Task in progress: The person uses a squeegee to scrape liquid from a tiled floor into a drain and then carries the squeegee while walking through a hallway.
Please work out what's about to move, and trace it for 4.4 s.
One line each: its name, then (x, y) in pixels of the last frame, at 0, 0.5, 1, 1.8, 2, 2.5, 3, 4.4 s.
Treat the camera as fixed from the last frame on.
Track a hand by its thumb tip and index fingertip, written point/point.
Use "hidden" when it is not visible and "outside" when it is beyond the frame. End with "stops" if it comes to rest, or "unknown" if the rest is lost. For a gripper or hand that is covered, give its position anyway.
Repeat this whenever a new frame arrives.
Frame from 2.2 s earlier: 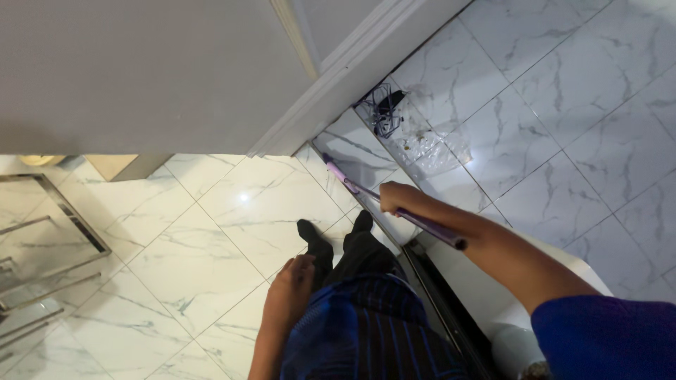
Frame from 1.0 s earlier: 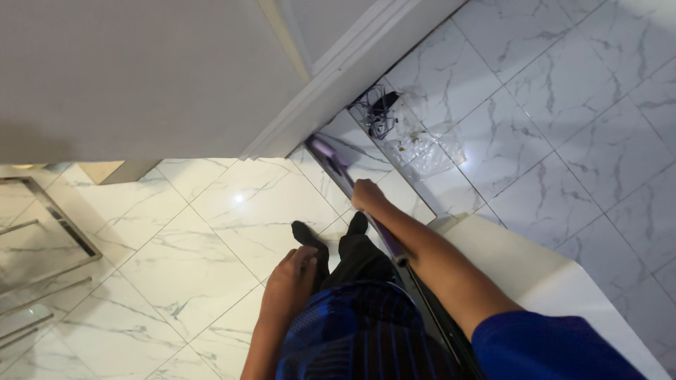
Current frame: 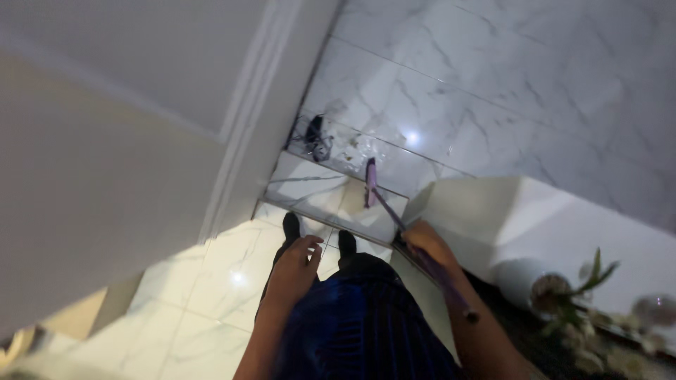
purple broom: (395, 218) (429, 281) (398, 244) (372, 260) (370, 239) (401, 253) (446, 271) (451, 275)
left hand: (319, 250)/(320, 243) (371, 251)/(372, 245) (372, 244)/(373, 236) (365, 243)/(367, 237) (365, 244)/(367, 237) (382, 246)/(385, 240) (417, 253)/(417, 245) (454, 215)/(455, 210)
right hand: (407, 235)/(413, 246) (424, 325)/(427, 321) (390, 258)/(390, 268) (354, 275)/(356, 283) (363, 248)/(363, 256) (400, 283)/(398, 288) (435, 286)/(429, 290) (436, 297)/(437, 293)

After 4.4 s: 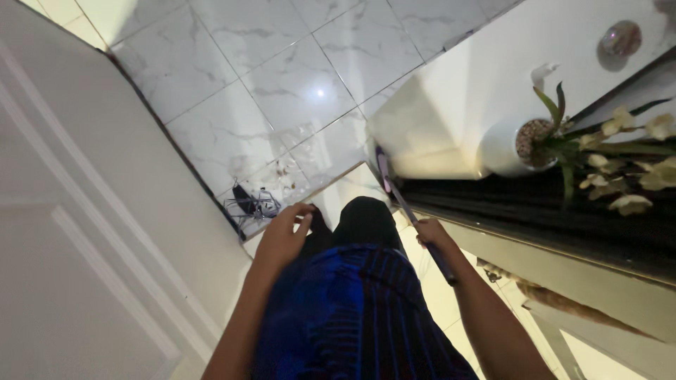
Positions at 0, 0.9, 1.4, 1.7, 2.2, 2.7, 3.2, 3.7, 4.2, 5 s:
purple broom: (407, 209) (392, 202) (389, 195) (386, 188) (361, 169) (346, 156) (357, 162) (302, 159) (300, 151) (275, 190)
clear crumpled plastic bag: (299, 160) (299, 160) (299, 160) (299, 160) (299, 160) (299, 160) (299, 160) (256, 149) (231, 123) (231, 123)
left hand: (309, 218)/(310, 209) (299, 219)/(300, 213) (297, 219)/(298, 214) (293, 215)/(294, 210) (277, 221)/(278, 213) (281, 201)/(282, 194) (392, 193)/(374, 163) (375, 135)/(372, 144) (355, 143)/(353, 161) (304, 178)/(307, 185)
right hand: (414, 237)/(413, 232) (403, 221)/(403, 219) (402, 222)/(404, 217) (396, 209)/(398, 205) (361, 182)/(368, 191) (366, 170)/(371, 176) (368, 173)/(367, 175) (323, 161)/(331, 160) (323, 159)/(330, 159) (293, 197)/(301, 195)

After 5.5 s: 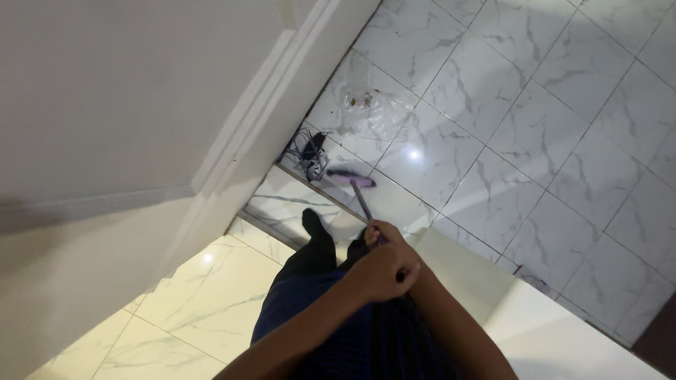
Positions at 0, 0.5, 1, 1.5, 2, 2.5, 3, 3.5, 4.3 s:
purple broom: (364, 208) (348, 188) (321, 205) (321, 183) (315, 187) (315, 189) (336, 168) (346, 167) (328, 161)
black power adapter with tangled cable: (311, 153) (307, 142) (303, 124) (305, 119) (309, 116) (309, 116) (322, 113) (349, 90) (349, 90)
left hand: (417, 270)/(406, 272) (397, 239)/(391, 237) (375, 264)/(373, 261) (358, 262)/(354, 262) (359, 236)/(355, 236) (361, 260)/(354, 261) (369, 227)/(365, 219) (370, 239)/(364, 232) (354, 212)/(349, 209)
right hand: (370, 220)/(372, 227) (355, 191)/(358, 198) (338, 212)/(336, 220) (336, 192)/(335, 201) (325, 188)/(327, 194) (332, 200)/(332, 208) (341, 174)/(345, 181) (348, 179)/(350, 185) (334, 167)/(336, 175)

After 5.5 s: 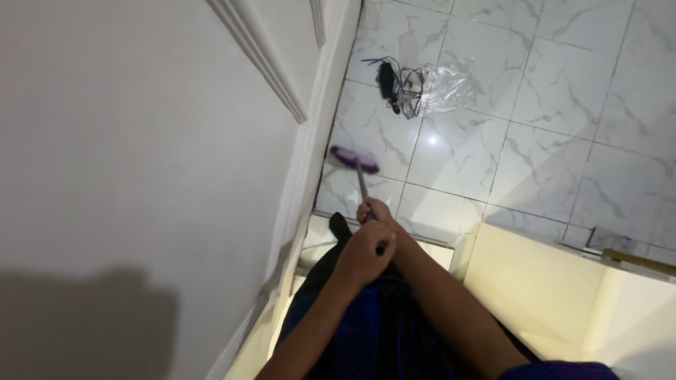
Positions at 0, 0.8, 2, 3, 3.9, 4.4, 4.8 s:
purple broom: (363, 190) (398, 203) (513, 220) (506, 178) (513, 173) (526, 180) (505, 153)
left hand: (394, 237)/(386, 243) (469, 228)/(459, 230) (558, 278)/(547, 266) (556, 260)/(553, 257) (554, 239)/(549, 234) (581, 226)/(566, 220) (562, 212)/(543, 207)
right hand: (363, 195)/(365, 203) (389, 210)/(397, 217) (464, 230)/(461, 233) (466, 196)/(465, 203) (471, 186)/(474, 198) (479, 189)/(483, 199) (474, 171)/(482, 182)

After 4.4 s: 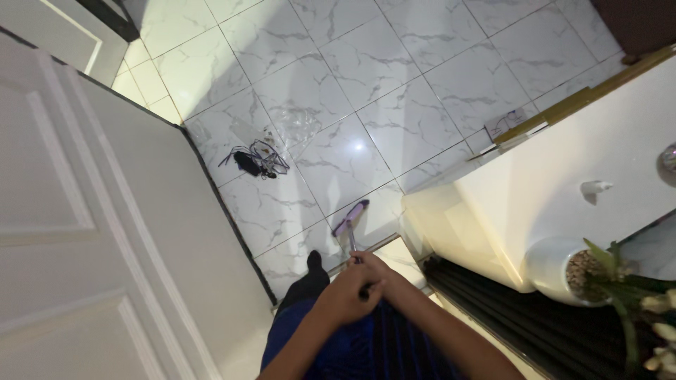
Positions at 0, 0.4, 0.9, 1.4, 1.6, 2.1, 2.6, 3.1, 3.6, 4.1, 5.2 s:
purple broom: (353, 243) (330, 227) (316, 206) (303, 246) (310, 269) (318, 347) (305, 350) (267, 292) (260, 366) (245, 260) (178, 237)
left hand: (382, 287)/(371, 289) (379, 267)/(366, 272) (378, 235)/(372, 235) (372, 257)/(371, 250) (369, 259)/(368, 274) (348, 340)/(361, 349) (316, 346)/(329, 358) (286, 353)/(294, 351) (259, 355)/(269, 358) (259, 280)/(265, 288) (157, 265)/(167, 272)
right hand: (348, 252)/(354, 261) (337, 236)/(347, 243) (332, 211)/(340, 217) (327, 230)/(329, 243) (322, 246)/(326, 260) (336, 310)/(345, 311) (317, 306)/(320, 304) (288, 260)/(295, 259) (279, 320)/(283, 319) (274, 235)/(278, 233) (223, 225)/(227, 225)

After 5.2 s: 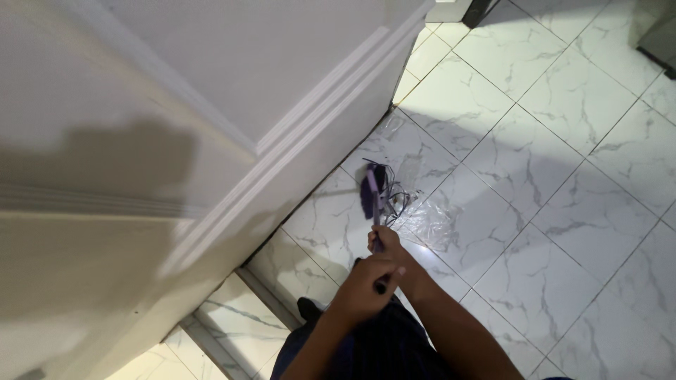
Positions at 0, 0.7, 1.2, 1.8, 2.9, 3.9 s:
purple broom: (376, 216) (376, 210) (351, 226) (353, 291) (555, 269) outside
left hand: (406, 273)/(394, 278) (407, 264)/(400, 261) (367, 290)/(366, 288) (367, 292)/(357, 296) outside/(615, 212) outside
right hand: (371, 225)/(373, 230) (371, 215)/(370, 221) (343, 235)/(336, 243) (460, 310)/(447, 294) outside outside

